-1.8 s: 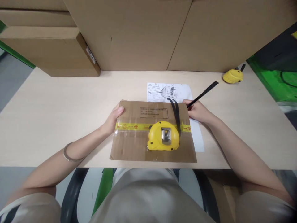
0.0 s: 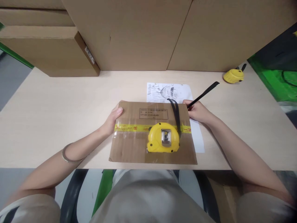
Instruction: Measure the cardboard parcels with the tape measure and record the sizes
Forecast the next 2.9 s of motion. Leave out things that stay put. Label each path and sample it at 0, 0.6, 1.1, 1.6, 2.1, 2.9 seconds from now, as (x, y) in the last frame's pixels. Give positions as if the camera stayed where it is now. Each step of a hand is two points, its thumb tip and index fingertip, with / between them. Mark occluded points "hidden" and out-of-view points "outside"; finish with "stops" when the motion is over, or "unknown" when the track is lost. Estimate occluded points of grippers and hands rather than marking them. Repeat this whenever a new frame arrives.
yellow tape measure with black strap: (163, 138) (163, 138) (163, 138) (139, 114) (174, 115) (142, 116)
long black pen: (203, 95) (181, 97) (172, 97) stops
left hand: (123, 106)/(131, 107) (123, 106)/(131, 107) (122, 108)/(127, 103) (110, 100)/(126, 109) (125, 115)/(130, 110) (109, 100)/(128, 108)
right hand: (180, 113)/(186, 111) (179, 108)/(189, 113) (172, 138)/(164, 108) (132, 136)/(125, 103) (165, 129)/(162, 108) (137, 124)/(125, 110)

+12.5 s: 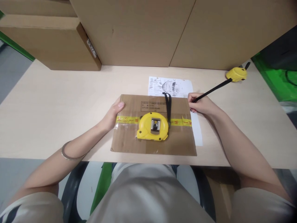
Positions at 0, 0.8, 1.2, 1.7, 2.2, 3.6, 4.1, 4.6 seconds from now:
yellow tape measure with black strap: (153, 127) (153, 127) (153, 127) (153, 127) (144, 119) (126, 115) (187, 151) (180, 89)
long black pen: (212, 90) (213, 91) (210, 90) (178, 92) stops
left hand: (126, 99)/(136, 97) (126, 100)/(134, 100) (126, 100)/(135, 100) (126, 104)/(130, 103) (123, 100)/(134, 102) (114, 98)/(132, 99) (154, 180)/(157, 157) (163, 176)/(174, 153)
right hand: (181, 107)/(192, 105) (182, 107)/(192, 105) (182, 106)/(193, 107) (190, 88)/(189, 90) (140, 133)/(141, 108) (131, 118)/(113, 106) (193, 155)/(179, 156) (176, 93)/(171, 80)

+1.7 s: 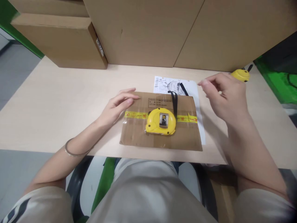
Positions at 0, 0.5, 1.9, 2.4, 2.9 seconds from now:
yellow tape measure with black strap: (161, 121) (154, 113) (136, 109) (195, 144) (188, 85)
left hand: (133, 100)/(138, 99) (131, 95)/(141, 98) (123, 94)/(139, 96) (163, 171)/(166, 149) (169, 170)/(180, 148)
right hand: (196, 86)/(194, 89) (149, 127)/(150, 103) (140, 112)/(123, 100) (200, 148)/(188, 147) (184, 89)/(179, 77)

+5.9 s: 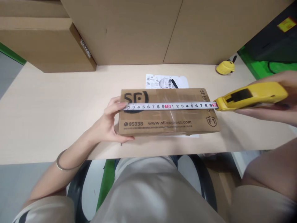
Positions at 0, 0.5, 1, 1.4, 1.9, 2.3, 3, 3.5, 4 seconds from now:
small cardboard parcel with yellow tape: (168, 111) (167, 119) (154, 111) stops
yellow tape measure with black strap: hidden (128, 106) (156, 119) (152, 113) stops
long black pen: (174, 84) (174, 84) (174, 84) (186, 103) (188, 79) (207, 97) (209, 98) stops
left hand: (131, 143)/(125, 105) (130, 140)/(126, 98) (125, 97)/(132, 93) (127, 95)/(133, 90) (125, 96)/(137, 92) (127, 96)/(135, 90) (127, 94)/(134, 89) (128, 94)/(133, 90) (127, 94)/(132, 92)

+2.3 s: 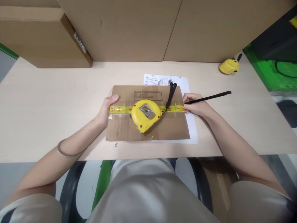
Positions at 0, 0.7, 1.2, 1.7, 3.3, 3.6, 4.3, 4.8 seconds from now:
yellow tape measure with black strap: (146, 115) (146, 115) (146, 115) (146, 115) (146, 115) (146, 115) (132, 110) (165, 101)
long black pen: (208, 98) (210, 100) (211, 100) (211, 99) (212, 95) (184, 89) (168, 88) hidden
right hand: (175, 107)/(185, 106) (175, 108)/(186, 106) (175, 108)/(186, 106) (176, 108)/(187, 106) (179, 107)/(189, 106) (181, 98)/(192, 103) (131, 122)/(126, 91) (161, 113)/(163, 101)

